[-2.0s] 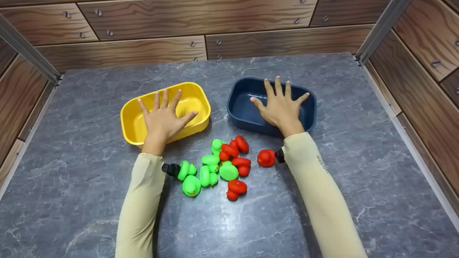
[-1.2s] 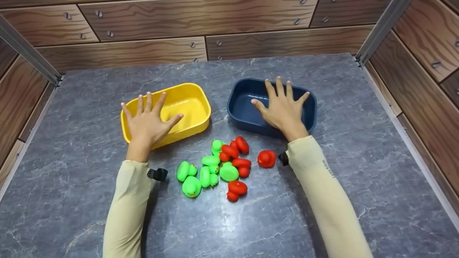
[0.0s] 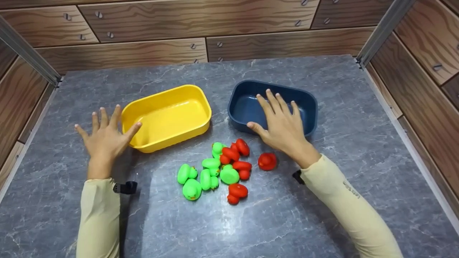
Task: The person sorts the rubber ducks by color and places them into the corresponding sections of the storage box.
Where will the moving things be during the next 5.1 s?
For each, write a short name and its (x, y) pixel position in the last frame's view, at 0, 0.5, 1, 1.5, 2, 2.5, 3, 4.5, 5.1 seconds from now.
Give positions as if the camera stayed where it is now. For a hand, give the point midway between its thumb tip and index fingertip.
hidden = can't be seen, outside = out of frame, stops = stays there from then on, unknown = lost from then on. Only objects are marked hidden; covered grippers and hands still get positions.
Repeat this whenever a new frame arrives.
red rubber duck: (268, 161) (268, 161) (268, 161) (268, 161) (268, 161) (268, 161) (267, 162) (248, 142) (221, 122)
left hand: (139, 118) (133, 123) (129, 127) (129, 129) (133, 131) (135, 130) stops
right hand: (259, 114) (260, 126) (261, 141) (263, 158) (266, 164) (271, 163) (272, 166) (255, 147) (227, 128)

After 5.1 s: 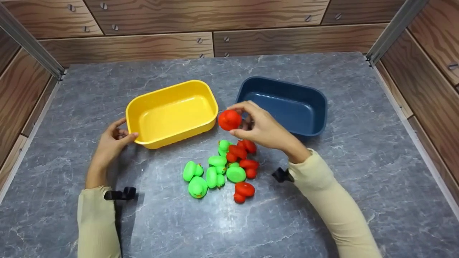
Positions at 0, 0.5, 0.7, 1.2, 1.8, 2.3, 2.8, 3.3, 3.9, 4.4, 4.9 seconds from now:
red rubber duck: (229, 120) (209, 112) (203, 108) (197, 111) (194, 112) (196, 121) stops
right hand: (236, 126) (216, 117) (210, 114) (204, 116) (204, 113) (213, 118) (230, 134) (249, 151) (256, 163) (256, 169) (255, 172)

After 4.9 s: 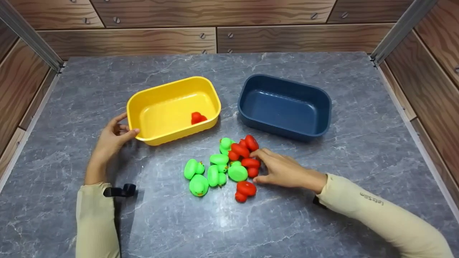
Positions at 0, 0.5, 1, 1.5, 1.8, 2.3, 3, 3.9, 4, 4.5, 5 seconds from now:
red rubber duck: (252, 166) (252, 166) (257, 168) (261, 167) (260, 161) (253, 148) (226, 123) (200, 96) stops
right hand: (257, 171) (257, 171) (263, 171) (267, 172) (267, 167) (260, 156) (234, 131) (209, 105) stops

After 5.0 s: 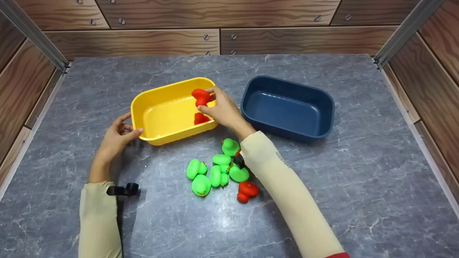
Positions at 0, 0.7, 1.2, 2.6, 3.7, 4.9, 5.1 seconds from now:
red rubber duck: (202, 97) (201, 104) (197, 107) stops
red rubber duck: (247, 191) (247, 191) (247, 191) (247, 191) (247, 192) (245, 184) (242, 182)
right hand: (210, 104) (213, 102) (224, 101) (259, 170) (252, 191) (251, 185) (249, 183)

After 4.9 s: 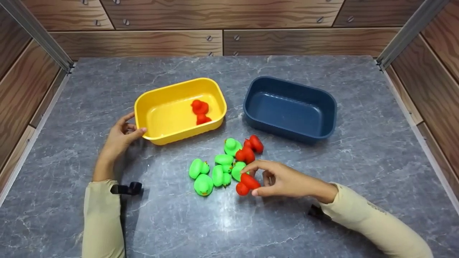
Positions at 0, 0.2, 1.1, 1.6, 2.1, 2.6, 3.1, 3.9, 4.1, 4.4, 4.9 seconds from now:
red rubber duck: (247, 184) (245, 182) (231, 139) (221, 120) (212, 98) (214, 96) (218, 95) (216, 95) (215, 93) (212, 105) (213, 115)
right hand: (253, 185) (251, 183) (238, 141) (229, 122) (220, 103) (223, 100) (226, 99) (223, 99) (222, 98) (223, 97) (232, 99)

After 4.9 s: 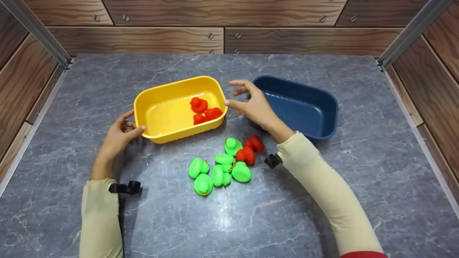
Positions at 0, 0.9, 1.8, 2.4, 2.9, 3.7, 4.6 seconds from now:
red rubber duck: (255, 143) (255, 143) (255, 143) (255, 143) (255, 143) (256, 141) (248, 133)
right hand: (233, 98) (250, 128) (261, 146) (260, 147) (261, 146) (262, 144) (256, 136)

